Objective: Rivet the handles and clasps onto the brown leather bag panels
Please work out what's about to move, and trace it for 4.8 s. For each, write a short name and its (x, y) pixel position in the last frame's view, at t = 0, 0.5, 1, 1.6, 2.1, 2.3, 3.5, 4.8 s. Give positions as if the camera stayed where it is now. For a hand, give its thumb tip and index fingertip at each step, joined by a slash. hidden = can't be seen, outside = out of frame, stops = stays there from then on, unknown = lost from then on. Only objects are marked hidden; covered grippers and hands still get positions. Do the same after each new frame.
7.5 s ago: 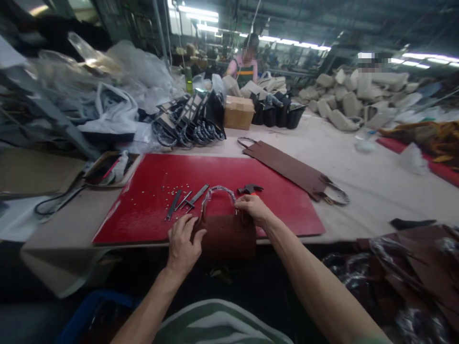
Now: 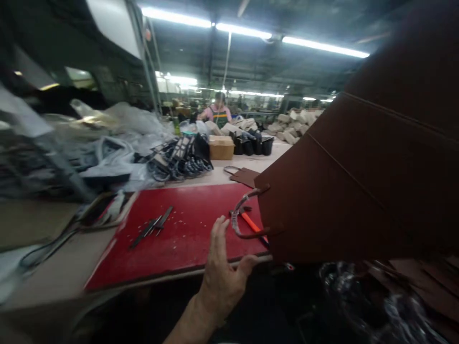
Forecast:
brown leather bag panel with handles and metal clasp: hidden (282, 186) (232, 242) (224, 258) (227, 261) (227, 260) (217, 255) (217, 253)
left hand: (248, 252)/(225, 221) (200, 272)/(190, 257) (193, 297)/(192, 292) (194, 279)/(190, 283) (222, 274)/(211, 236) (221, 272)/(212, 237) (208, 270)/(207, 236) (152, 228)/(148, 224)

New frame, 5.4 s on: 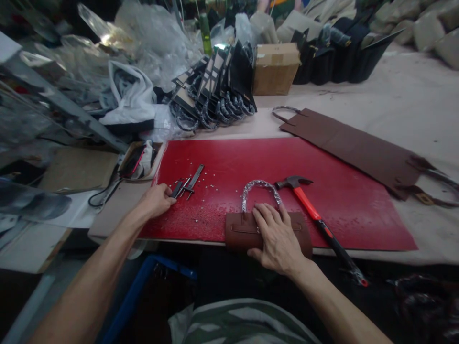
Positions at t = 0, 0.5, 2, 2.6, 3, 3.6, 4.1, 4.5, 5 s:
two-pronged metal punch: (194, 178) (194, 178) (206, 216) (208, 229) (212, 236) (216, 238) (213, 239) (219, 232) (224, 227)
left hand: (174, 199)/(171, 196) (169, 197)/(169, 194) (217, 220)/(218, 214) (218, 233)/(221, 224) (221, 237)/(223, 230) (225, 238)/(227, 232) (225, 239)/(225, 231) (228, 236)/(231, 228) (232, 232)/(237, 227)
right hand: (249, 247)/(253, 210) (251, 242)/(254, 210) (243, 244)/(246, 214) (239, 245)/(245, 216) stops

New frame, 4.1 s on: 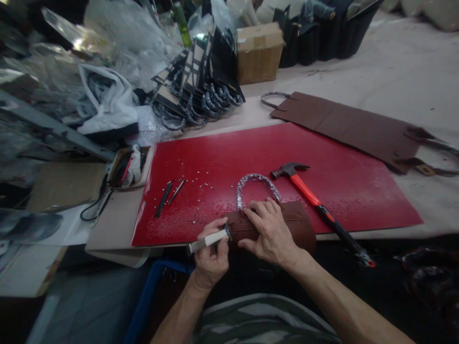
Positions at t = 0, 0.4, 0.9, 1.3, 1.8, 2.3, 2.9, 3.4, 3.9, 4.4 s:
brown leather bag panel with handles and metal clasp: (257, 231) (258, 231) (259, 231) (260, 231) (274, 239) (274, 239) (274, 239) (274, 239) (274, 239) (263, 234)
claw hammer with orange and black handle: (318, 205) (318, 205) (318, 205) (318, 205) (316, 204) (329, 217) (440, 318) (333, 251) (334, 203) (336, 209)
two-pronged metal punch: (211, 240) (216, 233) (221, 226) (226, 224) (231, 221) (235, 220) (236, 220) (238, 221) (229, 224) (199, 219)
left hand: (224, 237)/(222, 230) (226, 234)/(228, 226) (230, 230)/(234, 224) (232, 230)/(238, 224) (233, 231)/(239, 222) (235, 231)/(241, 222) (235, 232)/(241, 222) (234, 231)/(240, 224) (233, 232)/(239, 222) (214, 221)/(215, 214)
right hand: (240, 242)/(243, 212) (240, 242)/(243, 213) (241, 243)/(243, 213) (243, 242)/(243, 214) (323, 206)/(328, 205) (317, 208)/(326, 218) (380, 309)/(376, 319) (320, 264)/(327, 271) (321, 212)/(320, 200) (285, 229)/(284, 202)

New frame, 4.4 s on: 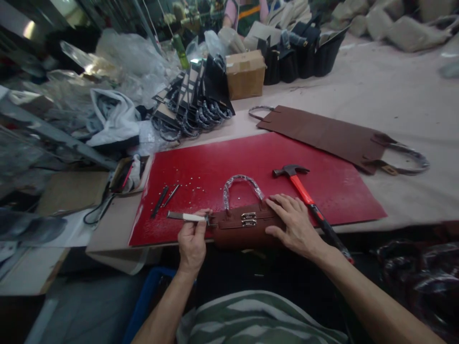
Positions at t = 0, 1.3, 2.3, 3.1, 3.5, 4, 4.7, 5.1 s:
brown leather bag panel with handles and metal clasp: (247, 230) (242, 231) (250, 231) (253, 233) (253, 233) (254, 234) (255, 234) (239, 236)
two-pronged metal punch: (191, 218) (213, 184) (233, 212) (248, 212) (250, 208) (252, 209) (262, 215) (266, 214)
left hand: (203, 218)/(205, 213) (223, 190)/(223, 191) (247, 214)/(243, 208) (257, 217)/(259, 213) (258, 214)/(260, 210) (259, 214)/(262, 211) (265, 218)/(269, 215) (266, 218)/(271, 214)
right hand: (267, 225)/(266, 201) (264, 236)/(263, 204) (263, 236)/(263, 208) (265, 236)/(264, 209) (265, 236)/(264, 209) (265, 236)/(264, 208) (272, 232)/(269, 207) (315, 218)/(317, 213)

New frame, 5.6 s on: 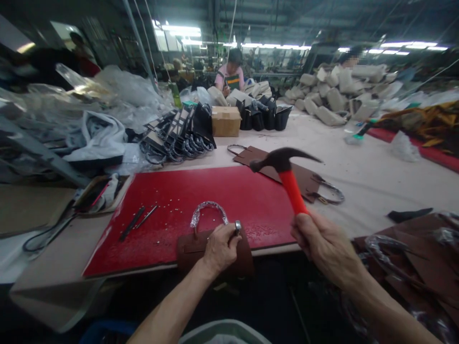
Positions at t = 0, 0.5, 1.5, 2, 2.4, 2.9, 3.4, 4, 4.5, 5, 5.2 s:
claw hammer with orange and black handle: (304, 222) (354, 278) (271, 228) stops
two-pronged metal punch: (237, 227) (239, 228) (228, 227) (148, 226) (165, 219) (163, 224) stops
left hand: (236, 237)/(240, 235) (236, 237)/(239, 236) (231, 232)/(235, 229) (164, 228)/(164, 227) (161, 227)/(157, 227) (195, 248)/(198, 247) (187, 234)/(187, 237) (202, 246)/(201, 230) (209, 260)/(205, 232) stops
right hand: (292, 220)/(293, 236) (311, 252)/(317, 268) (232, 247)/(229, 223) (231, 248)/(229, 225) (231, 244)/(229, 224) (232, 238)/(233, 234) (239, 228)/(239, 230) (227, 239)/(222, 224) (218, 257)/(216, 230) stops

